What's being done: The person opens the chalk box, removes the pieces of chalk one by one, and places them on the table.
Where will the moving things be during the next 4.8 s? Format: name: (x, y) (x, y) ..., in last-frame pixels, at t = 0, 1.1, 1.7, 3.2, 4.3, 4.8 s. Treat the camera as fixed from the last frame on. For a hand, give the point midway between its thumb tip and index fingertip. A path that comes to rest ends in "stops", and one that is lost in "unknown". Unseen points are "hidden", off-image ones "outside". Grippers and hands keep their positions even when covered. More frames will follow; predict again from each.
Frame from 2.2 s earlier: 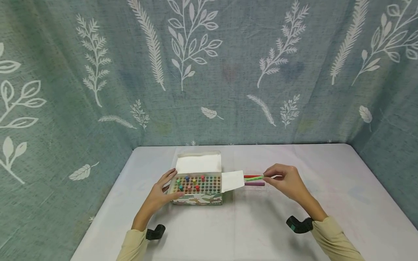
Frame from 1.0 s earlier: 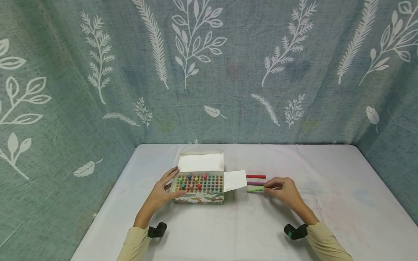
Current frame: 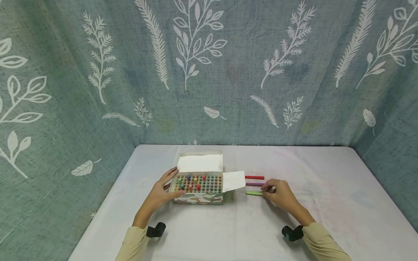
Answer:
pink chalk stick: (204, 178) (204, 178) (204, 178) (203, 178) (206, 174) (214, 168)
right hand: (254, 191) (229, 173) (208, 173) (196, 178) (197, 170) (207, 166)

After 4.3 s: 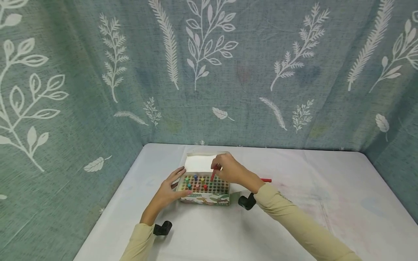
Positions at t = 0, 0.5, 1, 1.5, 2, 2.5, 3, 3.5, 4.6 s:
pink chalk stick: (214, 174) (223, 169) (233, 169) (242, 171) (254, 177) (263, 188) (266, 199) (267, 204) (265, 201)
right hand: (205, 170) (215, 167) (227, 167) (241, 168) (254, 176) (263, 186) (263, 196) (264, 202) (259, 199)

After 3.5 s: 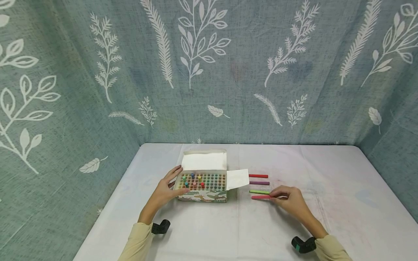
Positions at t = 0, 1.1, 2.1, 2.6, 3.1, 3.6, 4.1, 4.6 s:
right hand: (261, 197) (255, 194) (236, 177) (219, 174) (202, 178) (192, 184) stops

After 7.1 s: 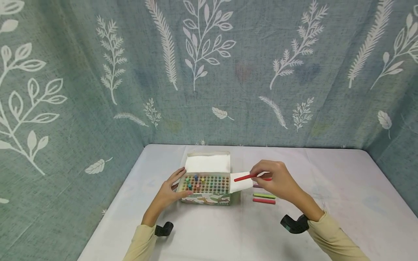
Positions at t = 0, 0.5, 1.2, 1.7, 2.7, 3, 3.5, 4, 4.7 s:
red chalk stick: (244, 178) (250, 185) (259, 200) (261, 205) (263, 207) (262, 207) stops
right hand: (244, 177) (251, 186) (259, 199) (261, 205) (264, 207) (264, 207) (255, 198) (239, 188) (214, 181)

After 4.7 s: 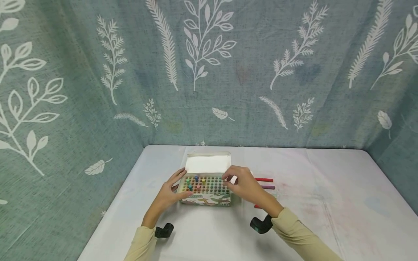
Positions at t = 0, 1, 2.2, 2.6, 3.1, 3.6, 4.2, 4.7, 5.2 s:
yellow chalk stick: (203, 181) (203, 180) (205, 176) (215, 168) (224, 165) (239, 164) (258, 166) (271, 168) (277, 171)
right hand: (215, 182) (193, 181) (196, 170) (207, 163) (218, 160) (236, 160) (257, 162) (271, 164) (279, 169)

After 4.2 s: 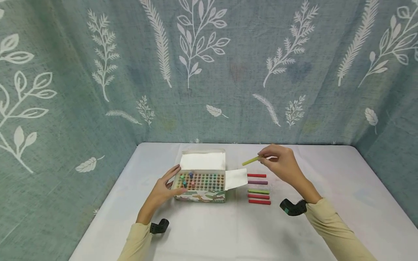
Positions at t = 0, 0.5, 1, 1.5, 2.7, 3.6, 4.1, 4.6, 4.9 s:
yellow chalk stick: (251, 160) (263, 161) (268, 165) (277, 170) (285, 175) stops
right hand: (250, 158) (263, 160) (271, 164) (278, 169) (283, 175) (275, 166) (263, 162) (244, 161) (232, 161)

